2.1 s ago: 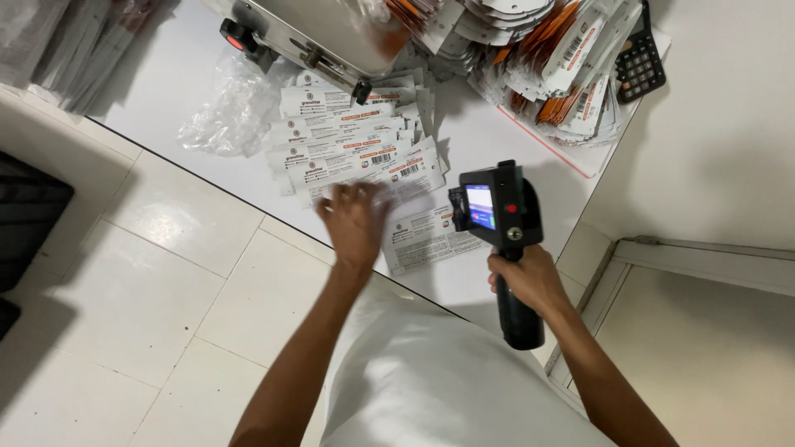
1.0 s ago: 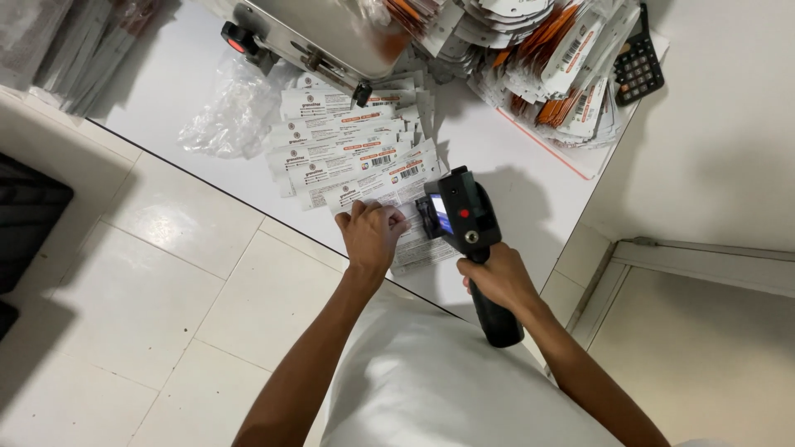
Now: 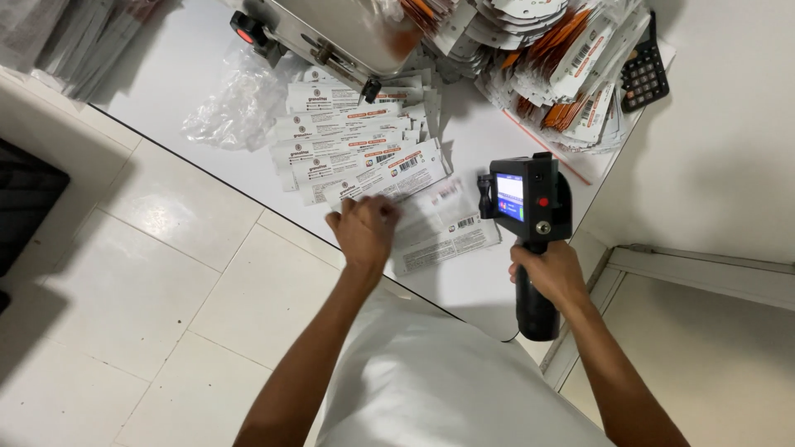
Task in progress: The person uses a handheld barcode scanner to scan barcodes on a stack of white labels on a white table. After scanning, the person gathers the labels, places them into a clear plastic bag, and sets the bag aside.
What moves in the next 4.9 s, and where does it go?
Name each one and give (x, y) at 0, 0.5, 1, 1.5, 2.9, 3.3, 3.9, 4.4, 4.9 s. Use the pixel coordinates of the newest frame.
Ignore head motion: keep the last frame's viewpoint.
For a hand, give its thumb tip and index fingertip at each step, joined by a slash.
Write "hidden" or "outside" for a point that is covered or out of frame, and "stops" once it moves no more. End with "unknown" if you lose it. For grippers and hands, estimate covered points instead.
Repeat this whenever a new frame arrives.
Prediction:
black handheld scanner: (532, 223) (529, 229) (477, 228) (526, 221) (520, 221) (485, 237) (530, 221) (538, 228) (495, 232)
left hand: (396, 216)/(390, 215) (396, 222)/(397, 217) (407, 233)/(399, 210) (372, 199)/(360, 173) (402, 229)/(400, 226) (405, 234)/(397, 220) (397, 229)/(395, 228) (399, 225)/(399, 223) (400, 221)/(398, 207)
right hand: (507, 249)/(511, 270) (504, 264)/(509, 283) (461, 255)/(473, 275) (501, 253)/(505, 274) (503, 249)/(508, 263) (469, 265)/(479, 280) (506, 247)/(512, 267) (513, 256)/(514, 272) (475, 262)/(482, 280)

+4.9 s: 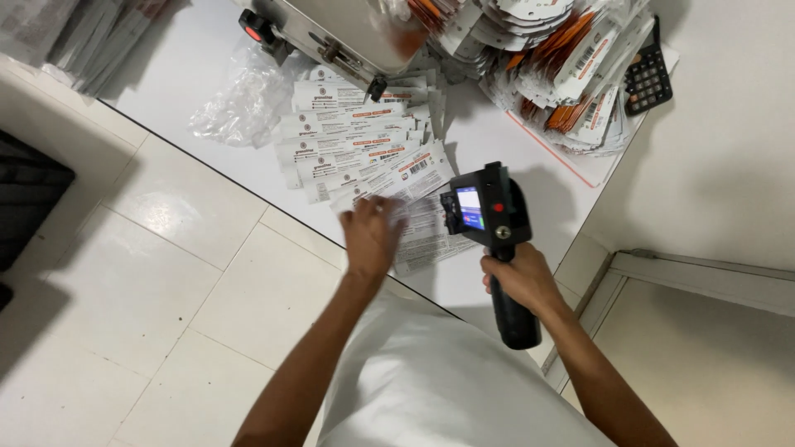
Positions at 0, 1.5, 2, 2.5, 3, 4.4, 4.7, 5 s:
black handheld scanner: (497, 231) (532, 225) (512, 221) (490, 231) (532, 218) (528, 215) (493, 230) (482, 236)
left hand: (403, 220)/(400, 205) (368, 196)/(357, 171) (404, 233)/(401, 231) (409, 235)/(401, 223) (379, 212)/(380, 213) (406, 232)/(402, 228) (407, 233)/(397, 216) (413, 240)/(404, 233)
right hand: (476, 261)/(483, 279) (509, 251)/(518, 273) (499, 249)/(508, 266) (474, 261)/(484, 278) (510, 241)/(517, 262) (509, 238)/(518, 257) (483, 260)/(492, 274) (473, 264)/(482, 279)

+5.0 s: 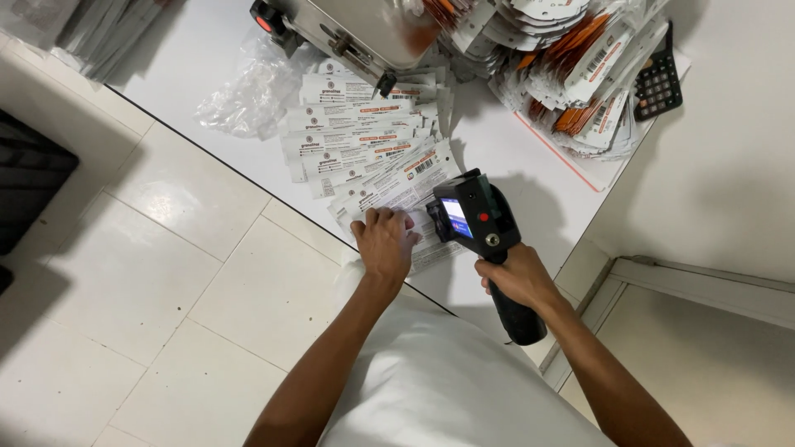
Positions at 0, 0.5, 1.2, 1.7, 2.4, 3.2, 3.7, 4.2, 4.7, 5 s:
black handheld scanner: (486, 237) (481, 237) (523, 225) (531, 220) (522, 220) (564, 245) (561, 254) (575, 264) (506, 249) (531, 243)
left hand: (415, 239)/(407, 232) (415, 239)/(408, 232) (381, 206)/(369, 184) (414, 236)/(411, 234) (417, 245)/(411, 240) (441, 282)/(447, 226) (564, 249)/(557, 224) (418, 232)/(416, 228) (428, 245)/(423, 228) (423, 241)/(422, 235)
right hand: (475, 264)/(484, 280) (472, 263)/(483, 280) (503, 253)/(512, 270) (509, 244)/(520, 264) (507, 248)/(517, 264) (540, 273)/(538, 275) (539, 283)/(535, 275) (543, 290)/(542, 295) (486, 276)/(492, 290) (509, 267)/(515, 286)

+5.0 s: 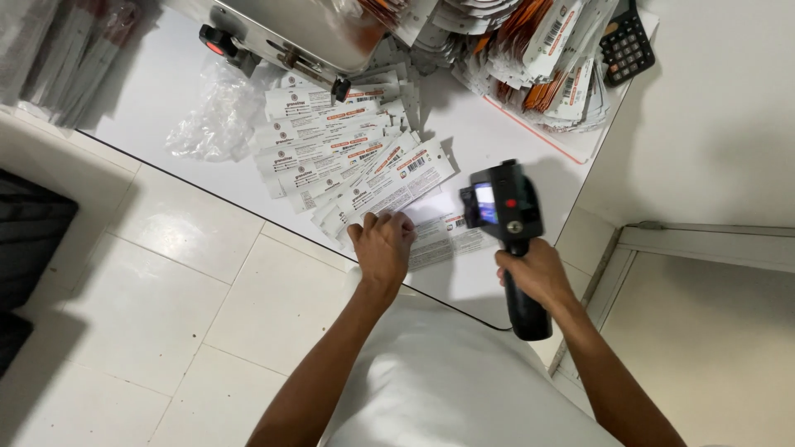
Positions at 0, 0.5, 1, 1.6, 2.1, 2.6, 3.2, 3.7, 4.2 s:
black handheld scanner: (511, 227) (477, 241) (507, 234) (499, 232) (475, 240) (514, 228) (530, 215) (540, 224) (474, 229)
left hand: (409, 239)/(406, 233) (409, 241)/(401, 229) (391, 216)/(377, 195) (407, 241)/(404, 234) (412, 245)/(401, 231) (375, 217)/(362, 194) (410, 241)/(406, 231) (375, 207)/(370, 194) (410, 242)/(402, 235)
right hand: (491, 255)/(501, 273) (463, 270)/(473, 286) (485, 260)/(491, 279) (483, 259)/(493, 275) (462, 269)/(471, 283) (491, 257)/(497, 270) (510, 246)/(512, 254) (517, 257)/(518, 258) (465, 257)/(478, 272)

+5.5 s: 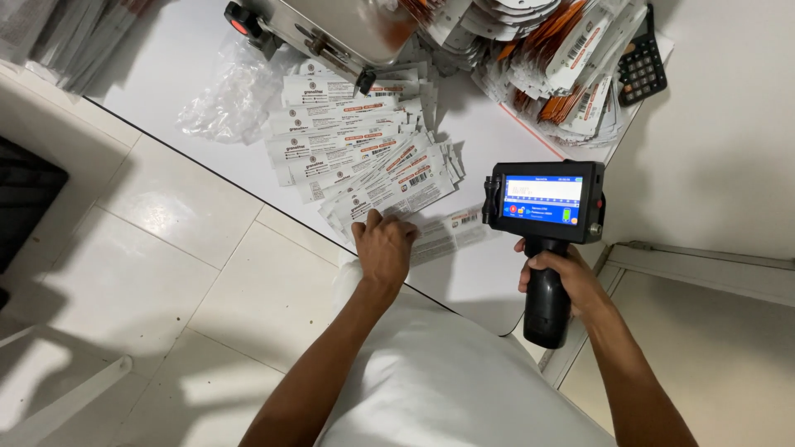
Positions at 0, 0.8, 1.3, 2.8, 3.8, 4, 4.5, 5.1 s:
black handheld scanner: (547, 230) (492, 243) (515, 232) (527, 188) stops
stack of white and orange labels: (361, 149) (361, 149) (361, 149) (407, 190) (433, 196) (393, 235) (440, 360) (449, 228)
left hand: (412, 237)/(412, 236) (422, 242)/(415, 225) (416, 240)/(413, 229) (422, 217)/(395, 189) (404, 246)/(402, 209) (364, 251)/(384, 228) (461, 262)/(500, 254) (446, 286)/(439, 262)
right hand: (524, 259)/(523, 262) (474, 268)/(481, 280) (498, 254)/(500, 267) (416, 234)/(445, 188) (431, 223)/(446, 193) (390, 272)/(403, 176) (418, 325)/(395, 277) (411, 257)/(440, 214)

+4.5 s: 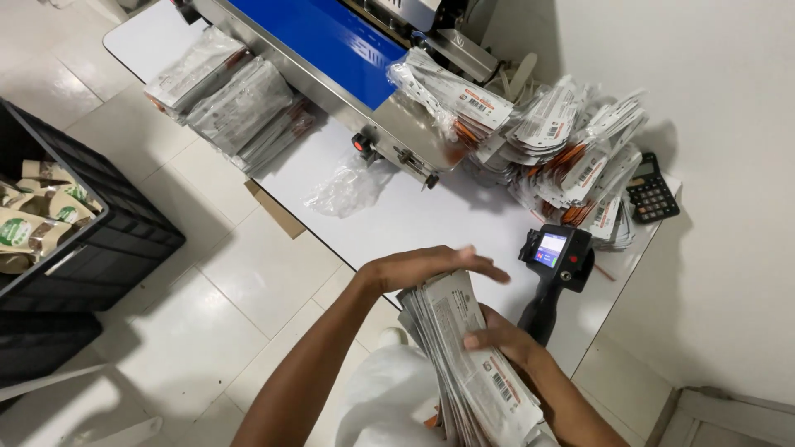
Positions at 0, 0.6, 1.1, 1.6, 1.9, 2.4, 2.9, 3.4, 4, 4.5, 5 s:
stack of white and orange labels: (470, 360) (485, 289) (476, 280) (424, 253) (438, 255) (420, 267) (433, 298) (425, 215) (411, 110) (418, 116) (418, 116)
clear plastic bag: (350, 186) (350, 186) (357, 180) (384, 226) (405, 218) (408, 193) (425, 235) (416, 190) (396, 99) (401, 106) (401, 106)
plastic-wrapped bundle of labels: (242, 104) (242, 104) (242, 104) (242, 104) (242, 104) (242, 104) (242, 104) (242, 104) (244, 99) (333, 251) (387, 316)
left hand: (483, 247)/(514, 276) (481, 348)/(476, 326) (326, 207)/(332, 184) (382, 256)/(377, 229) (393, 221)/(392, 223) (389, 198)/(391, 192) (433, 266)/(439, 247) (381, 218)/(370, 188) (252, 134)/(226, 112) (326, 255)/(330, 232) (389, 313)/(374, 315)
right hand: (455, 345)/(441, 315) (455, 295)/(479, 272) (453, 266)/(460, 256) (402, 248)/(392, 231) (417, 257)/(406, 231) (392, 273)/(414, 205) (414, 282)/(438, 253) (403, 245)/(443, 205) (398, 150)/(413, 81) (365, 260)/(344, 230) (405, 322)/(393, 305)

